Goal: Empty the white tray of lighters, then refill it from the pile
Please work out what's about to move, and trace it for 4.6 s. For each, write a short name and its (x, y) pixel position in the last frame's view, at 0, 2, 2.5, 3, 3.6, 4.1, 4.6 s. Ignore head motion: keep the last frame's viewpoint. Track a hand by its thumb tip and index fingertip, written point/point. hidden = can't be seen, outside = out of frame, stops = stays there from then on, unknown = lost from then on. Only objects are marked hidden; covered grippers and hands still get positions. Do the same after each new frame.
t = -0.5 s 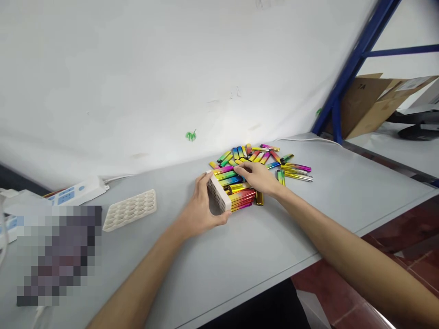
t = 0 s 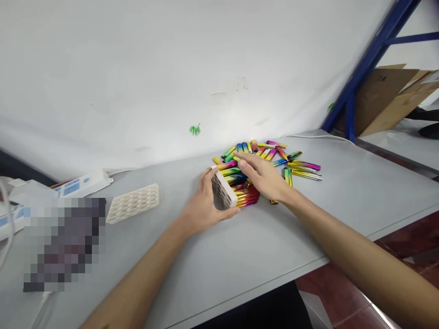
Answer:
bunch of colourful metallic lighters: (240, 184) (237, 185) (237, 184) (238, 185) (237, 187) (237, 191) (235, 193)
left hand: (239, 211)/(220, 167) (242, 223)/(216, 174) (238, 217)/(214, 170) (236, 213)/(217, 169) (233, 210)/(216, 169) (232, 209)/(213, 168) (229, 210)/(215, 167)

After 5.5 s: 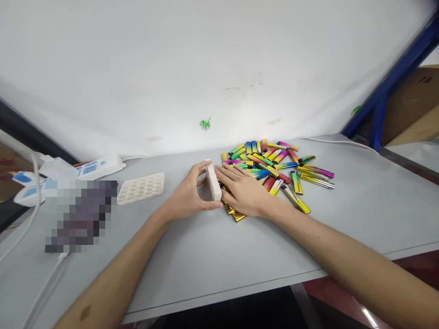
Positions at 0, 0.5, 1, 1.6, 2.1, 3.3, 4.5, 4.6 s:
white plastic tray with holes: (213, 182) (206, 183) (199, 186) (204, 187) (185, 194) (160, 185) (157, 175) (155, 175)
white plastic tray with holes: (141, 188) (141, 188) (141, 188) (141, 188) (141, 188) (148, 167) (160, 160) (156, 161)
bunch of colourful metallic lighters: (233, 192) (227, 194) (222, 192) stops
left hand: (223, 204)/(215, 163) (216, 206)/(207, 162) (208, 207)/(204, 163) (213, 209)/(205, 165) (195, 213)/(184, 180) (162, 181)/(161, 171) (156, 176)/(166, 166) (152, 173)/(162, 167)
right hand: (219, 190)/(210, 170) (221, 188)/(214, 174) (221, 187)/(216, 179) (216, 196)/(210, 177) (218, 194)/(212, 180) (222, 191)/(219, 179) (230, 182)/(227, 171) (232, 180)/(230, 170)

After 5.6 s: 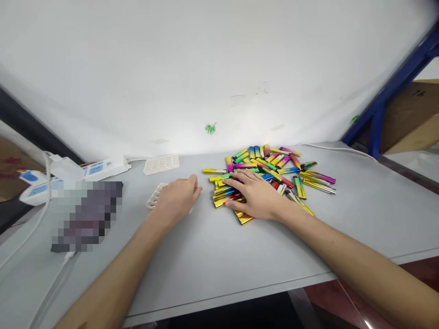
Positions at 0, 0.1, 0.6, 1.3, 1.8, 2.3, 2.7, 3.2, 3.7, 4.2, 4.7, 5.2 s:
white plastic tray with holes: (169, 197) (171, 199) (178, 206) (195, 223) (194, 226) (201, 220) (206, 214) stops
red and gold lighter: hidden hidden hidden hidden (248, 209) (245, 207) (244, 189) (232, 186) (242, 189) (266, 183) (264, 182) (245, 179)
left hand: (199, 186)/(194, 191) (200, 186)/(196, 192) (206, 191)/(200, 194) (228, 228)/(221, 225) (218, 215)/(214, 202) (215, 212)/(207, 205) (217, 206)/(210, 200) (222, 192)/(221, 184) (221, 192)/(221, 177) (212, 192)/(212, 191) (212, 191)/(211, 190) (187, 200)/(184, 200)
right hand: (226, 203)/(224, 182) (226, 200)/(223, 180) (227, 190)/(226, 177) (233, 188)/(233, 181) (245, 221)/(245, 208) (245, 210)/(245, 212) (246, 187)/(238, 173) (239, 187)/(245, 183) (238, 194)/(235, 188) (260, 161)/(269, 187) (259, 161)/(266, 188) (244, 175)/(243, 181)

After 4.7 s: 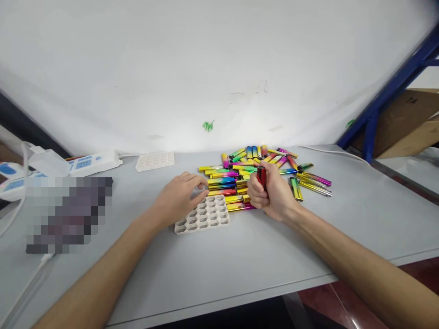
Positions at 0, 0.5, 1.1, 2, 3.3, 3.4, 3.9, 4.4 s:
red and gold lighter: (262, 183) (242, 179) (179, 196) stops
magenta and gold lighter: (242, 207) (242, 207) (241, 206) (239, 206) (212, 189) (213, 193) (245, 188) (256, 186)
left hand: (207, 190)/(206, 189) (181, 199)/(178, 199) (177, 204)/(175, 207) (186, 210)/(182, 206) (197, 183)/(195, 185) (200, 188)/(197, 188) (197, 200)/(193, 182) (194, 207)/(189, 205)
right hand: (257, 160)/(264, 189) (242, 174)/(240, 181) (179, 200)/(179, 195) (231, 204)/(233, 208) (221, 198)/(231, 194) (217, 205)/(219, 191) (242, 171)/(237, 194) (249, 167)/(256, 193)

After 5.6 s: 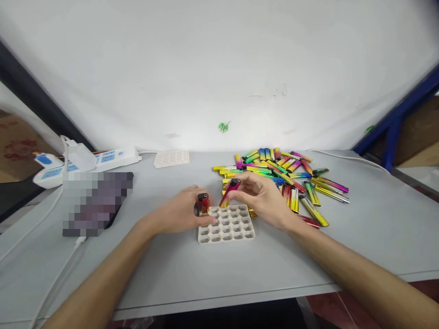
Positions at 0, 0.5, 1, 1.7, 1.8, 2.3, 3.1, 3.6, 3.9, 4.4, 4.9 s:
white plastic tray with holes: (226, 224) (225, 230) (215, 219) (217, 219) (217, 219) (217, 219) (216, 219) (216, 219) (216, 219) (221, 226) (222, 226)
red and gold lighter: (204, 204) (204, 206) (194, 197) (195, 197) (195, 197) (195, 197) (195, 197) (194, 198) (195, 197) (200, 202) (202, 203)
magenta and gold lighter: (230, 192) (217, 206) (204, 196) (204, 196) (204, 197) (204, 197) (204, 196) (204, 197) (204, 196) (210, 202) (212, 202)
red and gold lighter: hidden hidden (236, 195) (235, 192) (238, 187) (248, 188) (260, 191) (257, 192) (247, 193) (227, 200) (223, 202)
left hand: (218, 221)/(210, 211) (220, 216)/(210, 213) (209, 207)/(200, 205) (213, 207)/(203, 205) (213, 207)/(203, 205) (213, 207)/(204, 205) (212, 207)/(204, 206) (212, 207)/(204, 206) (212, 207)/(205, 205) (217, 213)/(207, 211) (223, 213)/(212, 210)
right hand: (227, 193)/(229, 184) (214, 214)/(219, 209) (238, 193)/(240, 189) (242, 196)/(235, 192) (242, 190)/(236, 182) (245, 171)/(237, 178) (251, 171)/(264, 199) (247, 174)/(261, 202) (245, 171)/(237, 192) (224, 202)/(229, 195) (218, 205)/(225, 200)

